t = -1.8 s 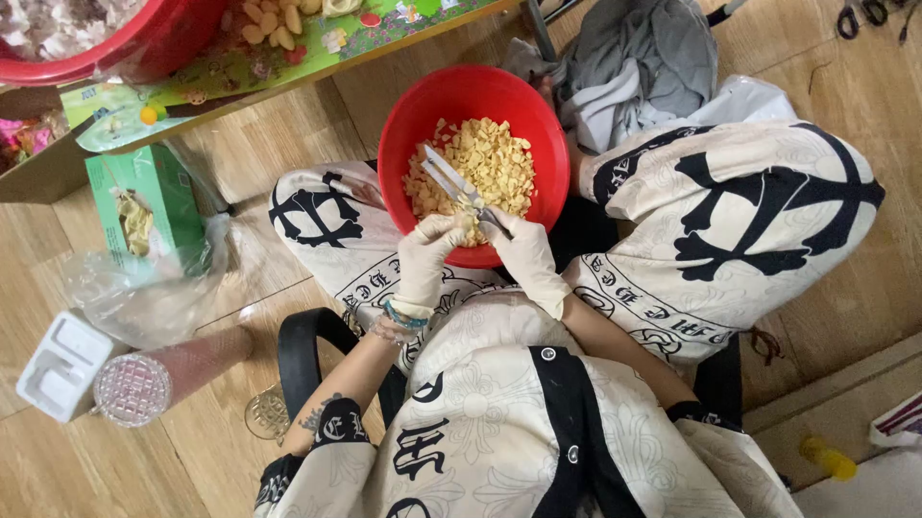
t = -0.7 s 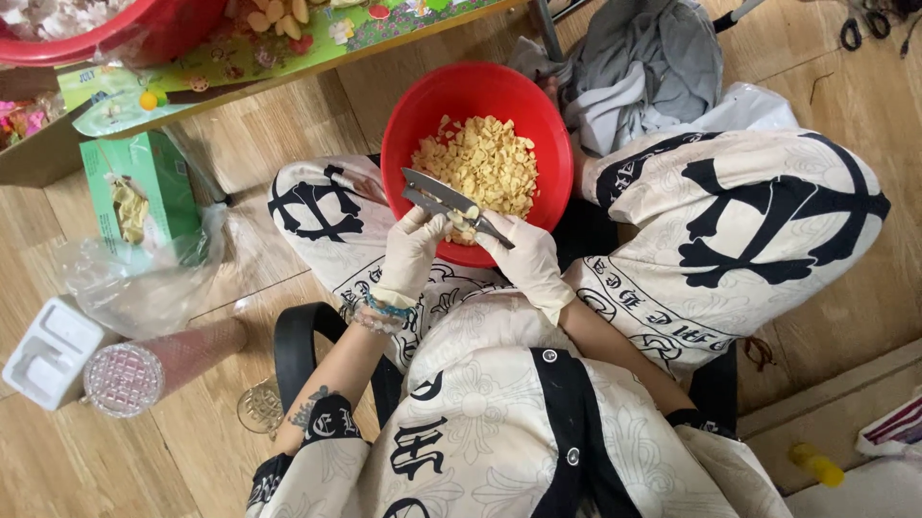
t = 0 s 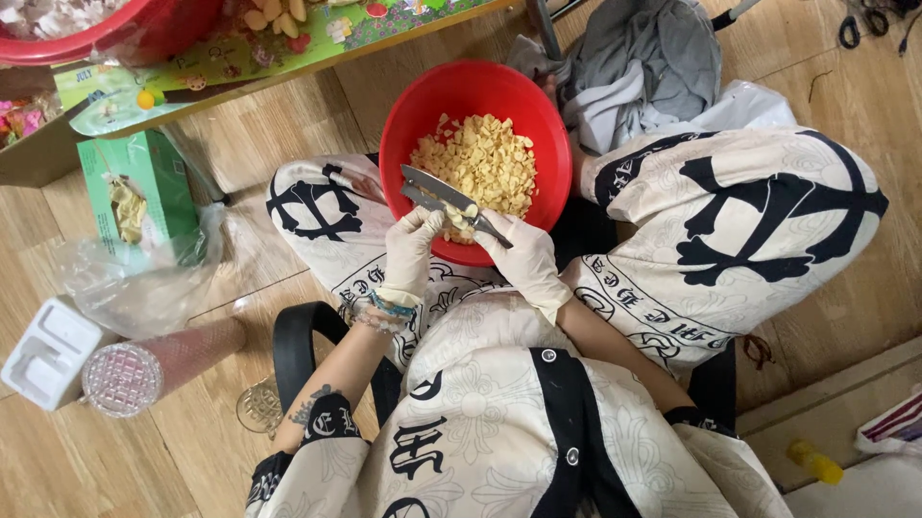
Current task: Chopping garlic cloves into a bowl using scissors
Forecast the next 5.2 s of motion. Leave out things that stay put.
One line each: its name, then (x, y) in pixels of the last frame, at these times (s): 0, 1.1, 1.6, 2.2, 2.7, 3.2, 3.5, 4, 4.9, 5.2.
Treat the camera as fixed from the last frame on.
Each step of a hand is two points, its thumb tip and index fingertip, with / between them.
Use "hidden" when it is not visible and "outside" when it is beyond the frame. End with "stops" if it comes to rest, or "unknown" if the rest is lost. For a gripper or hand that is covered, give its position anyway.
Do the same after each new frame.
metal slotted slicing knife: (455, 206) (476, 184) (456, 207) (481, 185) (489, 182) (503, 169) (505, 169) (504, 167) (497, 183) (478, 202)
peeled garlic clove: hidden hidden hidden hidden hidden hidden hidden hidden (439, 181) (440, 202)
left hand: (445, 214)/(444, 215) (444, 203)/(449, 197) (443, 214)/(440, 197) (461, 217)/(456, 202) (519, 229)/(515, 185) (510, 205)/(500, 164) (466, 182)/(466, 138) (322, 34)/(309, 12) (440, 175)/(440, 174) (448, 207)/(437, 188)
right hand: (473, 233)/(481, 210) (494, 222)/(497, 208) (474, 237)/(483, 211) (493, 226)/(504, 195) (511, 229)/(516, 193) (523, 217)/(528, 181) (522, 216)/(529, 181) (514, 214)/(525, 179) (510, 217)/(515, 202) (495, 226)/(492, 226)

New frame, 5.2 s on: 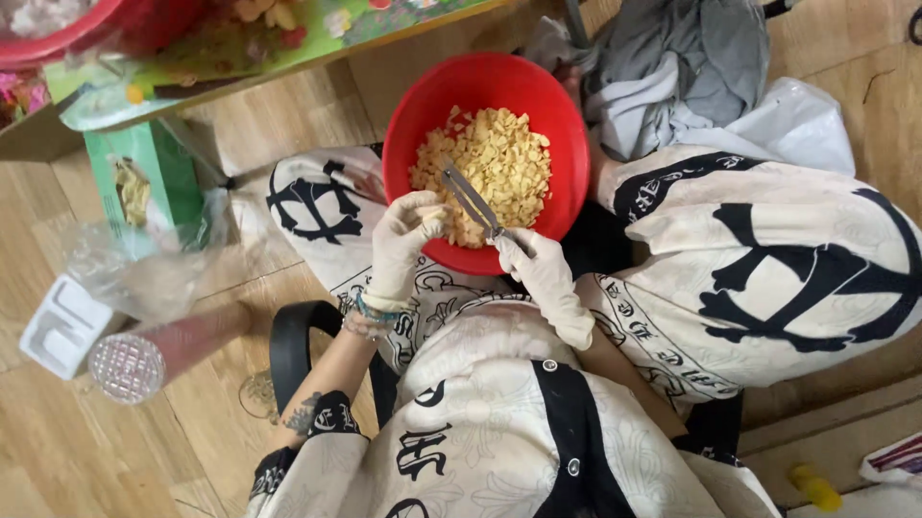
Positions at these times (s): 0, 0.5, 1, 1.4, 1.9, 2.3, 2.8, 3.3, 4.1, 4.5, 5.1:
metal slotted slicing knife: (480, 210) (465, 219) (460, 227) (483, 196) (458, 235) (473, 205) (476, 204) (467, 216) (467, 204) (490, 188) (460, 221)
peeled garlic clove: (436, 213) (436, 221) (448, 239) (480, 247) (441, 243) (473, 240) (454, 213) (440, 219) (456, 218) (456, 225) (441, 229)
left hand: (445, 220)/(434, 197) (431, 209)/(440, 212) (455, 226)/(453, 227) (480, 242)/(483, 246) (446, 216)/(450, 214) (472, 232)/(474, 240) (450, 217)/(454, 208) (446, 215)/(444, 205) (463, 226)/(458, 212) (461, 230)/(457, 215) (459, 230)/(459, 221)
right hand: (496, 237)/(493, 236) (482, 246)/(482, 238) (477, 250)/(489, 229) (488, 226)/(497, 218) (479, 255)/(489, 235) (486, 231)/(492, 221) (493, 235)/(497, 220) (482, 245)/(491, 226) (486, 234)/(495, 221) (502, 220)/(506, 215) (480, 244)/(489, 225)

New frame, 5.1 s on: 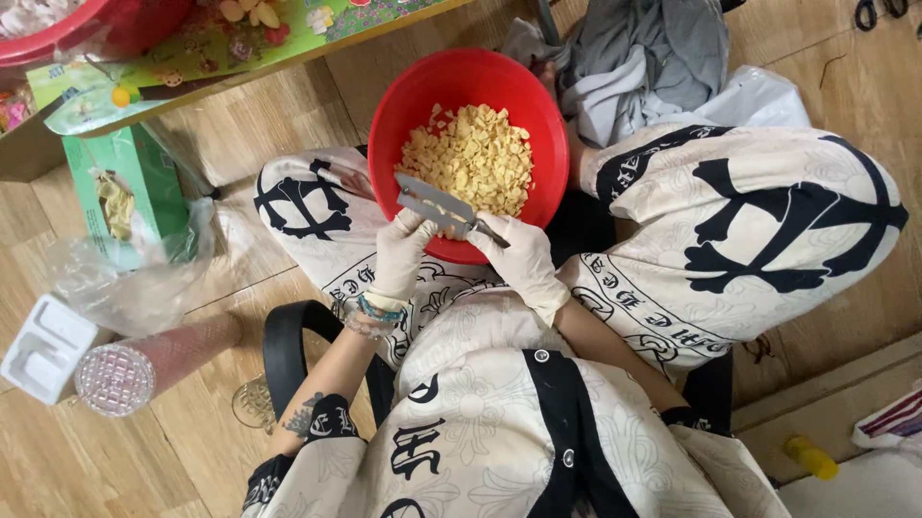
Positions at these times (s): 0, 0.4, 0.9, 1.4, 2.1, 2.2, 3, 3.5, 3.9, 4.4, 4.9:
metal slotted slicing knife: (449, 211) (471, 175) (447, 209) (473, 176) (448, 208) (448, 207) (471, 181) (460, 188) (446, 212) (449, 202) (449, 188)
peeled garlic clove: (431, 220) (476, 232) (433, 213) (466, 224) (427, 210) (433, 214) (439, 208) (436, 204) (422, 209) (442, 218) (450, 218)
left hand: (448, 220)/(448, 212) (481, 240)/(477, 227) (446, 213)/(442, 200) (478, 233)/(471, 221) (432, 216)/(428, 210) (447, 217)/(443, 206) (445, 214)/(444, 204) (445, 206)/(439, 193) (433, 201)/(427, 190) (452, 220)/(448, 220) (459, 230)/(455, 220)
right hand: (470, 234)/(477, 214) (487, 211)/(495, 197) (465, 232)/(474, 213) (485, 210)/(495, 197) (464, 231)/(469, 213) (465, 229)/(470, 212) (484, 213)/(492, 199) (479, 222)/(477, 209) (466, 240)/(463, 222) (468, 231)/(471, 211) (470, 224)/(476, 209)

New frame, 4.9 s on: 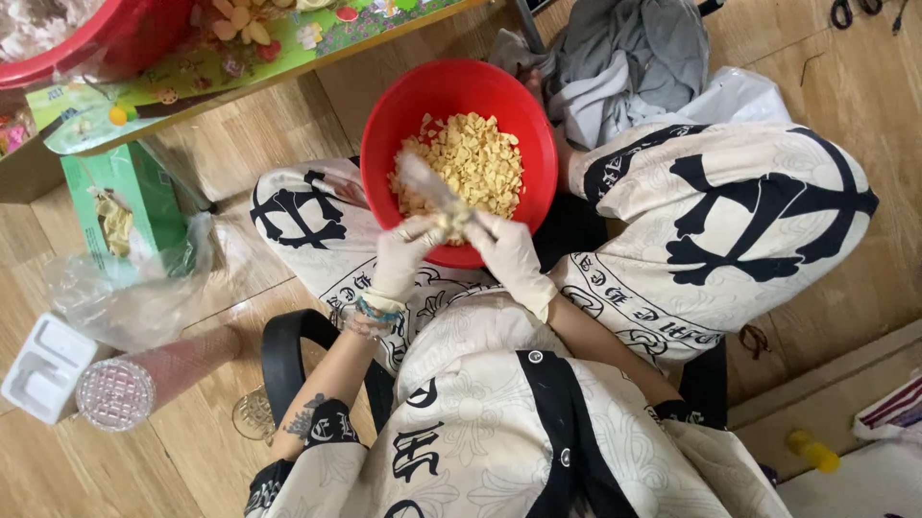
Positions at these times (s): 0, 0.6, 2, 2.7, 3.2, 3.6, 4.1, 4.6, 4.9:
metal slotted slicing knife: (441, 193) (441, 209) stops
peeled garlic clove: (442, 222) (423, 212) (425, 223) (423, 222) (427, 216) (424, 219) (422, 222) (428, 214) (419, 213)
left hand: (451, 233)/(447, 223) (436, 217)/(428, 208) (444, 233)/(440, 214) (430, 224)/(434, 239) (438, 218)/(441, 214) (432, 218)/(436, 218) (430, 218)/(437, 220) (437, 217)/(441, 218) (424, 215)/(427, 212)

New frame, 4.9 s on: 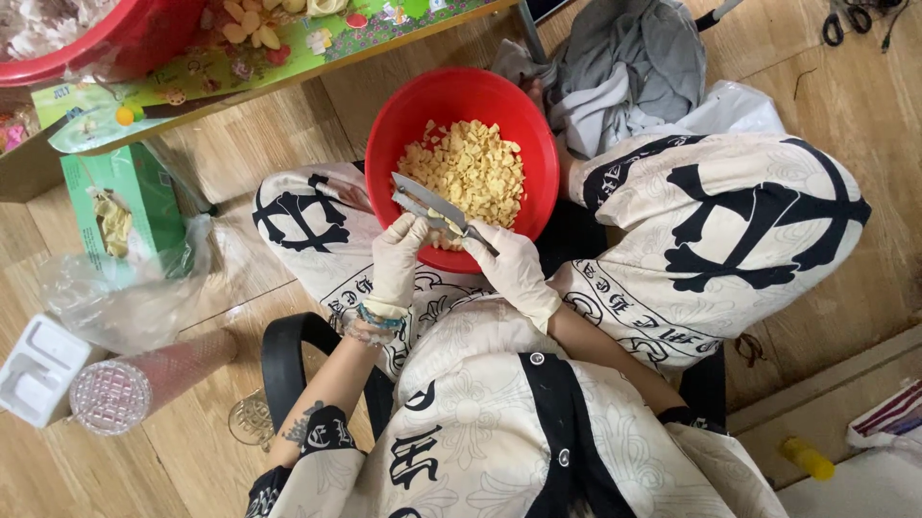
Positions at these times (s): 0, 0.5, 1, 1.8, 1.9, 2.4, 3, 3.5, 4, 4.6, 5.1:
metal slotted slicing knife: (442, 211) (454, 194) (440, 212) (439, 213) (438, 214) (439, 213) (438, 213) (442, 207) (441, 213) stops
left hand: (427, 219)/(430, 216) (433, 212)/(437, 208) (432, 218)/(431, 221) (424, 222)/(432, 242) (430, 218)/(438, 235) (426, 222)/(432, 245) (430, 218)/(436, 228) (429, 216)/(437, 235) (437, 218)/(441, 214) (436, 219)/(442, 239) (432, 222)/(434, 249)

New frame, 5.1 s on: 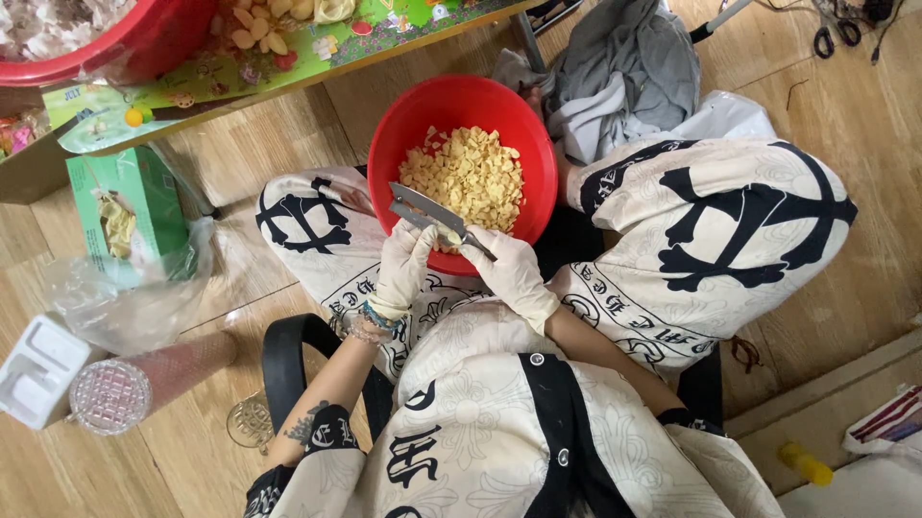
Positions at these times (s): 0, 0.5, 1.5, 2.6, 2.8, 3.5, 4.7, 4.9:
metal slotted slicing knife: (441, 219) (450, 205) (441, 215) (435, 218) (445, 202) (472, 200) (493, 178) (492, 176)
left hand: (432, 224)/(433, 252) (438, 220)/(443, 227) (439, 225)/(437, 248) (442, 221)/(441, 227) (447, 225)/(441, 210) (461, 236)/(466, 231) (274, 37)/(265, 32) (282, 39)/(277, 25)
right hand: (460, 247)/(465, 225) (468, 236)/(476, 216) (462, 243)/(466, 223) (465, 241)/(465, 216) (474, 234)/(476, 207) (493, 232)/(500, 203) (509, 227)/(519, 195) (507, 223)/(520, 191)

